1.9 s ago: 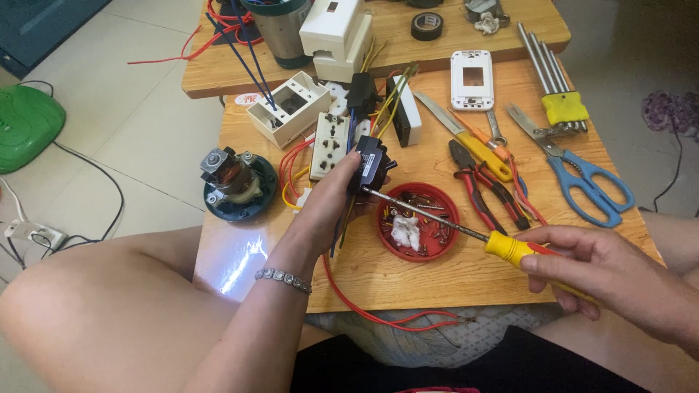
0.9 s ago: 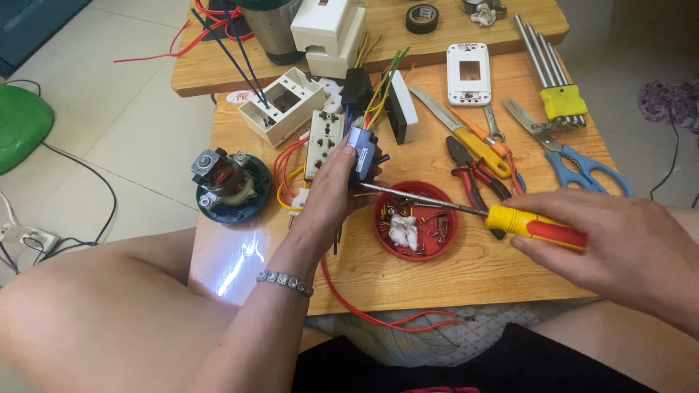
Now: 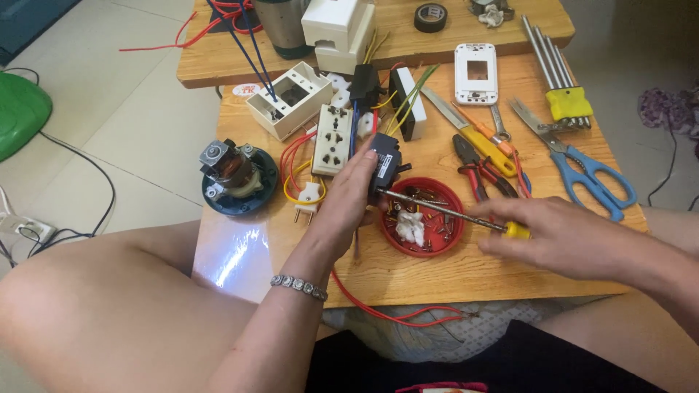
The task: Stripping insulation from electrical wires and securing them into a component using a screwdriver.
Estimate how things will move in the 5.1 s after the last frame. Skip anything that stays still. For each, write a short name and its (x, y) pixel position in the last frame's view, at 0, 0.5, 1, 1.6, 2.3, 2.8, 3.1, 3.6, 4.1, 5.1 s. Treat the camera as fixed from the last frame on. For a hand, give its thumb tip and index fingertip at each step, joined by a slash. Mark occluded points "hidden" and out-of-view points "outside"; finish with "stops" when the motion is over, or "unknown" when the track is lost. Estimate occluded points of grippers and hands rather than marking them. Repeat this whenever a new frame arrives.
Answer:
black switch with wires: (384, 165) (386, 159) (367, 147) (367, 158) (359, 161) (366, 163) (376, 162) (387, 164) (382, 160) (364, 153)
yellow and red screwdriver: (513, 229) (487, 226) (448, 228) (591, 202) (476, 225) (475, 232) (474, 233) (475, 236) (491, 234) (479, 229)
short blue wire piece: (356, 242) (361, 238) (391, 224) (541, 178) (542, 171) stops
left hand: (371, 152)/(379, 135) (369, 148)/(381, 135) (346, 142)/(379, 143) (343, 147)/(370, 149) (331, 148)/(373, 159) (340, 147)/(369, 150) (353, 146)/(383, 159) (369, 150)/(389, 145) (363, 148)/(380, 141) (388, 164)/(353, 126)
right hand: (486, 243)/(472, 216) (471, 235)/(487, 238) (413, 243)/(412, 242) (550, 194)/(569, 202) (459, 206)/(462, 255) (450, 223)/(443, 231) (446, 226)/(444, 232) (441, 225)/(438, 236) (442, 223)/(438, 214) (518, 263)/(526, 237)

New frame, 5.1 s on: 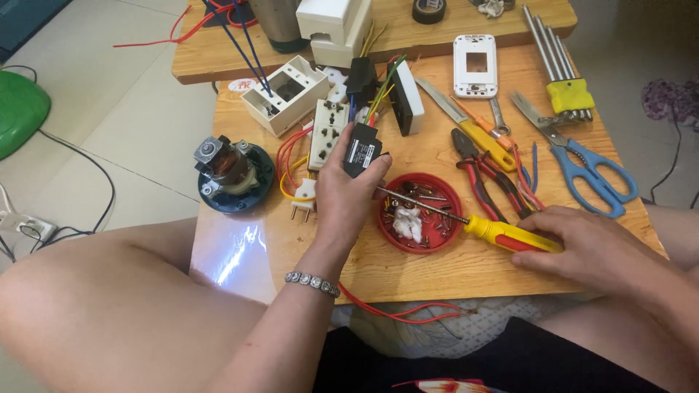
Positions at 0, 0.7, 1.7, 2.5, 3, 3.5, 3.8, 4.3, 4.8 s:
black switch with wires: (363, 151) (357, 139) (368, 150) (377, 151) (357, 152) (371, 152) (374, 148) (371, 158) (367, 155)
yellow and red screwdriver: (479, 227) (488, 211) (505, 200) (496, 208) (498, 204) (495, 211) (503, 233) (495, 211) (502, 204)
left hand: (387, 162)/(352, 123) (349, 131)/(344, 113) (350, 139)/(375, 139) (357, 136)/(383, 152) (327, 136)/(364, 144) (347, 138)/(376, 144) (350, 134)/(381, 141) (347, 144)/(374, 153) (360, 148)/(373, 162)
right hand: (519, 261)/(527, 235) (519, 241)/(517, 214) (516, 220)/(523, 198) (478, 205)/(479, 217) (486, 203)/(490, 217) (475, 208)/(479, 224) (473, 213)/(473, 242) (469, 215)/(467, 217) (474, 205)/(471, 201)

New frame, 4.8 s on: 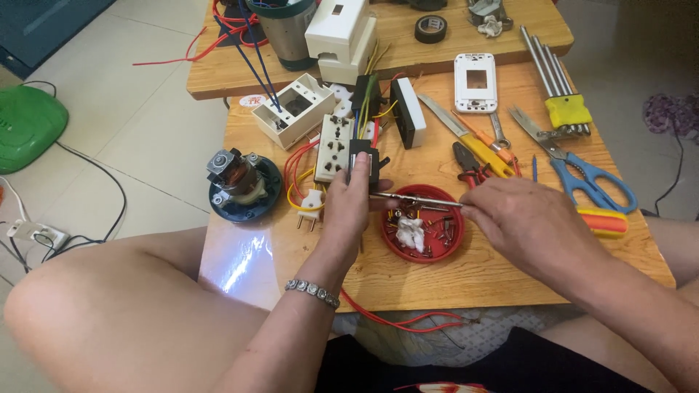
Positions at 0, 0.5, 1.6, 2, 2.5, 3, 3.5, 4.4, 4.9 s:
black switch with wires: (366, 164) (379, 168) (396, 157) (407, 165) (406, 167) (407, 163) (404, 163) (400, 156) (400, 157)
yellow and red screwdriver: (497, 210) (494, 218) (493, 266) (484, 271) (471, 268) (465, 263) (464, 260) stops
left hand: (359, 157)/(371, 170) (372, 158)/(383, 173) (375, 140)/(386, 175) (395, 146)/(393, 178) (393, 148)/(389, 185) (392, 144)/(396, 175) (390, 144)/(391, 178) (383, 139)/(386, 176) (382, 140)/(388, 171)
right hand: (470, 210)/(467, 208) (472, 222)/(475, 225) (482, 274)/(471, 232) (489, 292)/(472, 272) (488, 266)/(460, 290) (505, 271)/(448, 269) (495, 265)/(449, 269) (486, 286)/(467, 262) (499, 278)/(470, 263)

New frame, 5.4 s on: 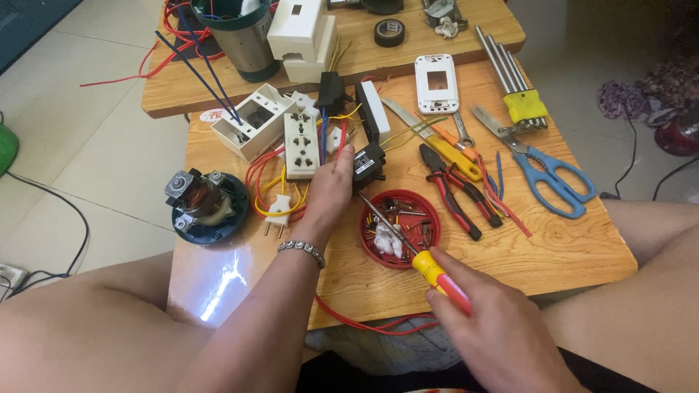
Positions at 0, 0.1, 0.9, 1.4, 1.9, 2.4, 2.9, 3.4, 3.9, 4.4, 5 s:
black switch with wires: (368, 166) (369, 165) (348, 161) (354, 163) (357, 167) (355, 170) (359, 166) (365, 169) (366, 162) (366, 168) (364, 162)
yellow and red screwdriver: (425, 263) (425, 263) (437, 259) (440, 259) (434, 257) (432, 258) (433, 261) (449, 270) (445, 274) (455, 268) (446, 270)
left hand: (348, 149)/(356, 182) (347, 150)/(354, 179) (320, 142)/(350, 172) (326, 144)/(361, 174) (329, 148)/(363, 185) (330, 152)/(361, 181) (333, 151)/(362, 179) (340, 156)/(365, 185) (340, 144)/(372, 169) (340, 153)/(366, 182) (341, 140)/(369, 173)
right hand: (439, 301)/(438, 253) (439, 302)/(437, 250) (464, 274)/(447, 280) (482, 269)/(465, 299) (469, 265)/(448, 281) (444, 284)/(451, 265) (451, 281)/(455, 260) (449, 291)/(471, 278) (432, 295)/(439, 288) (434, 281)/(451, 272) (428, 259)/(428, 257)

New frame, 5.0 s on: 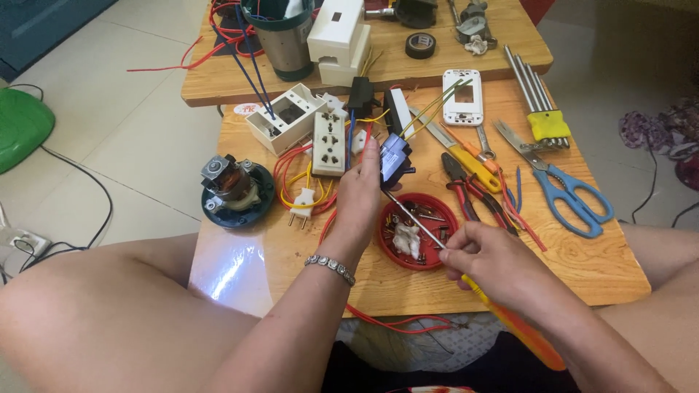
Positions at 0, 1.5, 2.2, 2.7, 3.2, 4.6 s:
black switch with wires: (394, 160) (378, 156) (374, 149) (367, 163) stops
yellow and red screwdriver: (465, 273) (463, 249) (559, 229) (535, 247) (534, 255) (582, 215)
short green-yellow wire piece: hidden (397, 204) (512, 185) (520, 188) hidden (538, 193)
left hand: (376, 137)/(396, 172) (336, 153)/(402, 155) (344, 142)/(387, 156) (338, 152)/(369, 172) (342, 159)/(368, 171) (341, 158)/(369, 174)
right hand: (449, 260)/(447, 258) (415, 217)/(420, 232) (524, 197)/(531, 214) (524, 217)/(525, 198) (505, 214)/(507, 207) (549, 201)/(563, 210)

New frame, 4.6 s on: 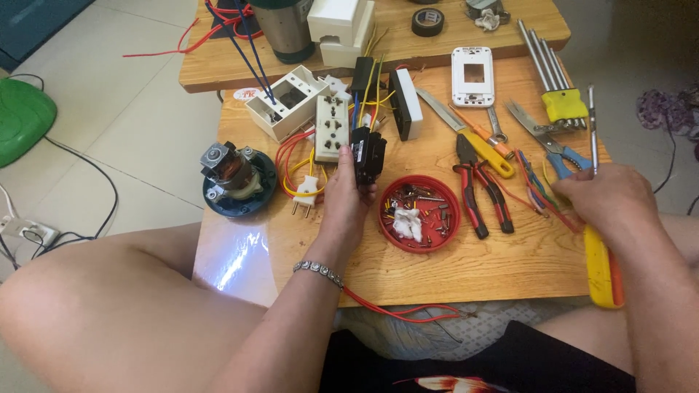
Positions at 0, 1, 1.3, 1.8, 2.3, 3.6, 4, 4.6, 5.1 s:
black switch with wires: (367, 155) (377, 156) (371, 154) (378, 154) (376, 155) (386, 152) stops
yellow and red screwdriver: (596, 202) (568, 215) (494, 264) (468, 287) (469, 263) (465, 254) (461, 263) stops
left hand: (342, 148)/(372, 164) (352, 149)/(378, 166) (346, 148)/(374, 154) (353, 143)/(375, 153) (356, 143)/(377, 148) (360, 137)/(380, 154) (349, 135)/(385, 138) stops
right hand: (561, 188)/(576, 197) (541, 167)/(530, 188) (473, 214)/(452, 222) (441, 291)/(437, 238) (471, 292)/(436, 233) (466, 260)/(460, 251) (458, 285)/(457, 272) (456, 288)/(458, 282) (464, 277)/(460, 281)

